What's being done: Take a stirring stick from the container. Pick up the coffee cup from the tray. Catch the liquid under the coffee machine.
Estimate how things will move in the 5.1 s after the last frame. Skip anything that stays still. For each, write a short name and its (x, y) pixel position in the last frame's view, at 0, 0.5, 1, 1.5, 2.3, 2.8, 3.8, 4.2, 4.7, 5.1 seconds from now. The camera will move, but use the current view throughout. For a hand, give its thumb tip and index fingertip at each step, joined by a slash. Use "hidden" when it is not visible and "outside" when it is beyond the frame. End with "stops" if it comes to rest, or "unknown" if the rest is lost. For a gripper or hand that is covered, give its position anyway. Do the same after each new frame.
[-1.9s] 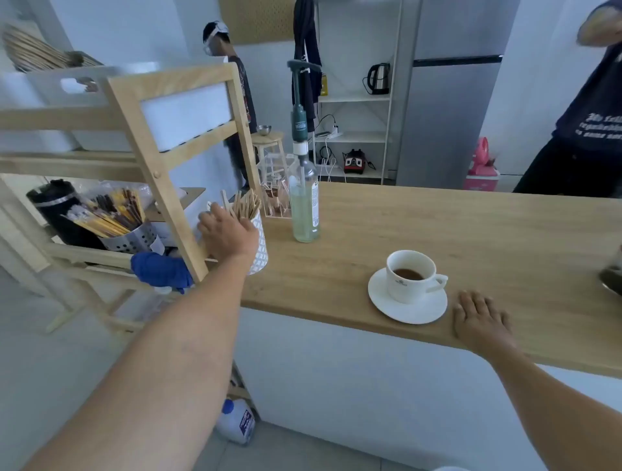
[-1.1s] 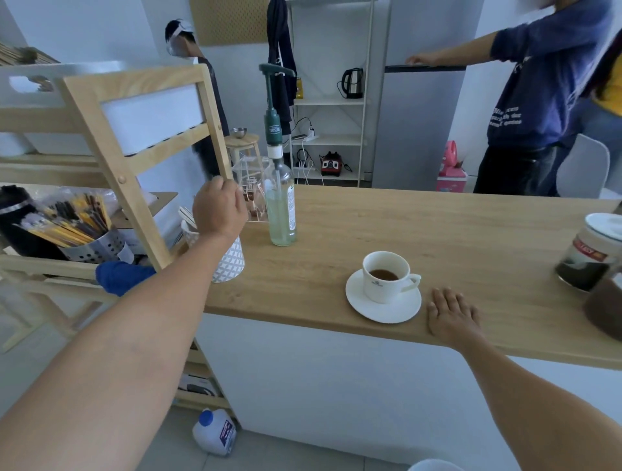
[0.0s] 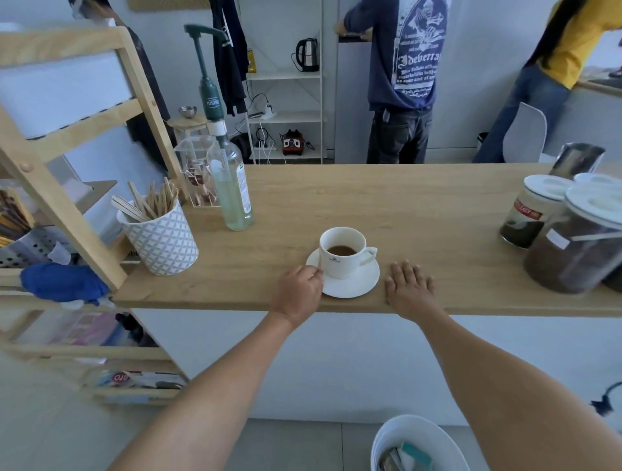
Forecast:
white coffee cup: (343, 253) (343, 253) (343, 253) (338, 248) (285, 214) (282, 218) (280, 218) (271, 185) (251, 116) (236, 86)
white saucer: (344, 280) (344, 280) (342, 279) (338, 274) (286, 239) (284, 241) (284, 234) stops
wooden stirring stick: (320, 264) (318, 267) (264, 230) stops
left hand: (317, 283)/(317, 284) (321, 273)/(315, 268) (322, 234)/(315, 258) (321, 238)/(310, 257) (270, 206)/(260, 221) (268, 207)/(262, 224) (251, 205)/(262, 212) (241, 172)/(253, 176) (211, 91)/(234, 108) (155, 6)/(169, 45)
right hand: (391, 277)/(396, 262) (396, 261)/(400, 258) (368, 243)/(376, 263) (358, 244)/(362, 261) (301, 213)/(308, 225) (300, 215)/(305, 229) (299, 215)/(299, 220) (291, 182)/(291, 188) (274, 108)/(273, 116) (259, 69)/(261, 83)

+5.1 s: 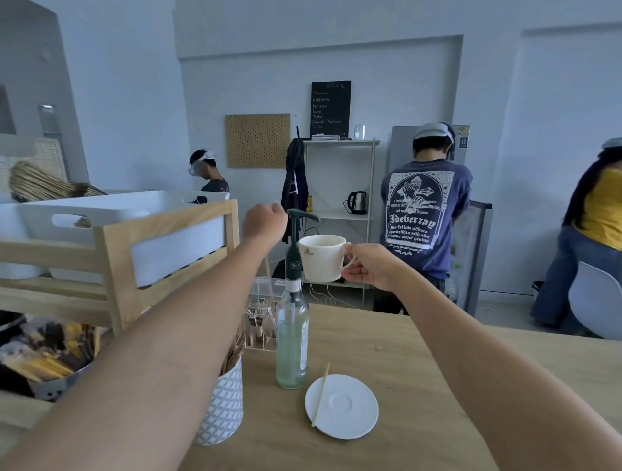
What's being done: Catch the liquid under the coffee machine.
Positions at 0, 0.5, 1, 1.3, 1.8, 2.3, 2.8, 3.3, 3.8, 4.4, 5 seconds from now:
white coffee cup: (323, 258) (316, 242) (312, 245) (312, 246) (312, 248) (312, 250) (313, 251) (314, 256) (318, 285) (337, 350) (341, 385)
left hand: (272, 200)/(275, 226) (322, 182)/(315, 183) (324, 199)/(304, 196) (325, 201)/(306, 202) (327, 208)/(312, 208) (323, 216)/(310, 220) (323, 213)/(310, 223) (300, 179)/(291, 189) (293, 268)/(305, 281) (307, 326)/(319, 341) (314, 365)/(327, 380)
right hand: (345, 247)/(345, 259) (341, 236)/(343, 248) (340, 240)/(342, 253) (339, 241)/(342, 254) (339, 244)/(343, 257) (340, 246)/(344, 258) (339, 247)/(342, 260) (340, 250)/(344, 262) (346, 269)/(351, 283) (363, 333)/(369, 346) (361, 385)/(365, 394)

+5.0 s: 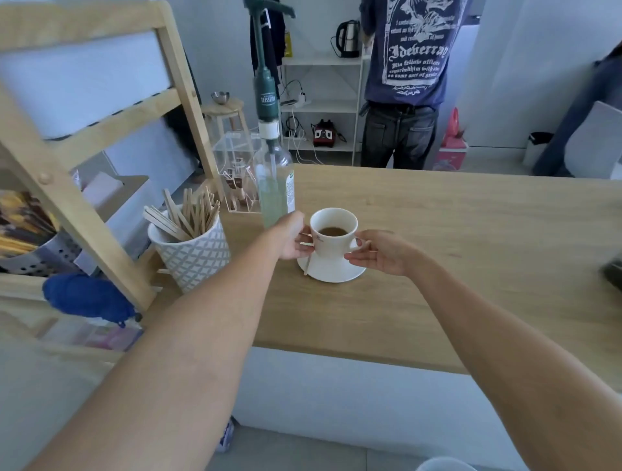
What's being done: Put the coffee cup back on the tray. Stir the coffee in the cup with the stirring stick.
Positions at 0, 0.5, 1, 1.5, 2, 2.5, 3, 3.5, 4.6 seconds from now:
wooden stirring stick: (308, 263) (308, 263) (308, 263) (309, 255) (311, 230) (342, 221) (333, 219) (336, 218) (350, 217)
left hand: (303, 221)/(318, 234) (307, 220)/(318, 230) (284, 250)/(277, 243) (285, 266)/(276, 249) stops
right hand: (354, 236)/(358, 243) (354, 241)/(358, 251) (336, 260)/(344, 253) (308, 270)/(305, 259) (325, 227)/(322, 228) (361, 191)/(356, 193) (349, 181)/(347, 188) (353, 177)/(351, 187) (367, 176)/(360, 181)

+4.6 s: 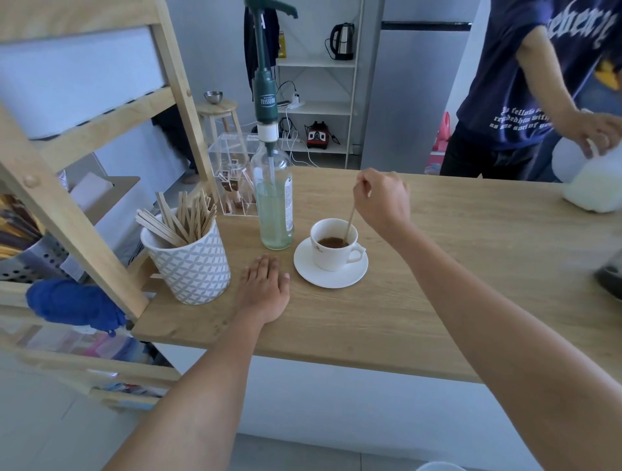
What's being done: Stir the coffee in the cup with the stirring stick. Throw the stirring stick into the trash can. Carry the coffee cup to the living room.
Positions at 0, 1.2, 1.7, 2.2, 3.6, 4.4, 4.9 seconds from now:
wooden stirring stick: (350, 222) (389, 241) (510, 334) outside hidden hidden hidden
left hand: (283, 272)/(274, 254) (289, 274)/(276, 256) (353, 302)/(342, 272) (477, 378)/(461, 339) (453, 380)/(436, 337) (307, 252)/(283, 247) (300, 212)/(292, 242)
right hand: (367, 181)/(360, 186) (432, 244)/(428, 252) unknown

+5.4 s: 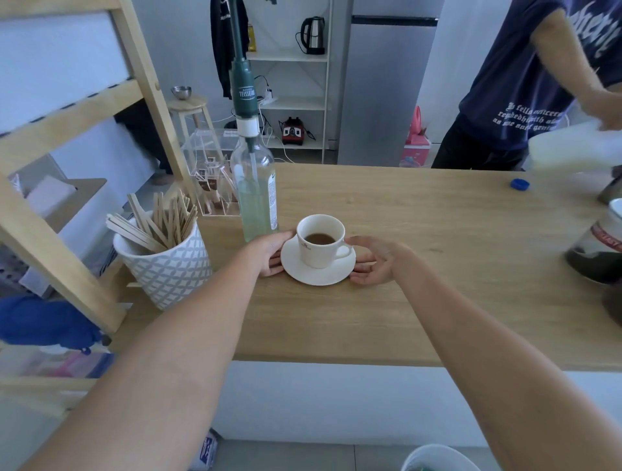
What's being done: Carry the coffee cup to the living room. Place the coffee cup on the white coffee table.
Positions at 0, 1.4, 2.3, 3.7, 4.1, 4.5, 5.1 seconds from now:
white coffee cup: (321, 241) (576, 327) hidden hidden hidden hidden hidden
white saucer: (318, 267) (551, 359) hidden hidden hidden hidden hidden
left hand: (303, 229)/(295, 245) (549, 305)/(500, 315) unknown
right hand: (339, 244)/(347, 259) (621, 354)/(601, 364) unknown

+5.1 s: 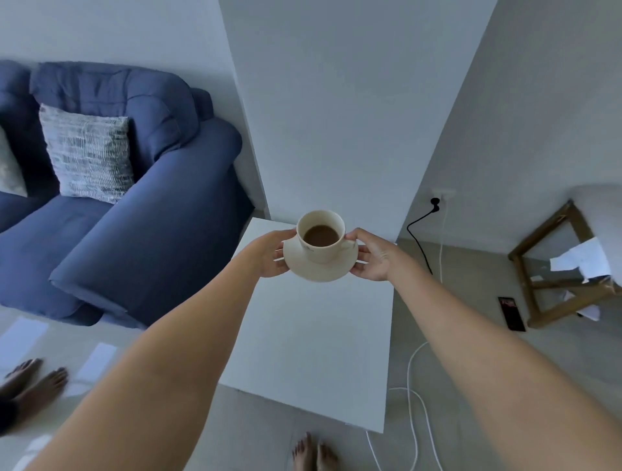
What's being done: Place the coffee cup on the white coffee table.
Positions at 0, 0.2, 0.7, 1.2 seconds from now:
white coffee cup: (321, 236) (320, 249) (311, 280) (307, 287)
white saucer: (321, 262) (319, 273) (310, 297) (307, 302)
left hand: (304, 232)/(298, 245) (305, 247)/(302, 255) (296, 280)/(294, 283) (293, 289)/(290, 289)
right hand: (343, 240)/(346, 244) (341, 253)/(343, 256) (328, 283)/(329, 282) (324, 291)/(325, 288)

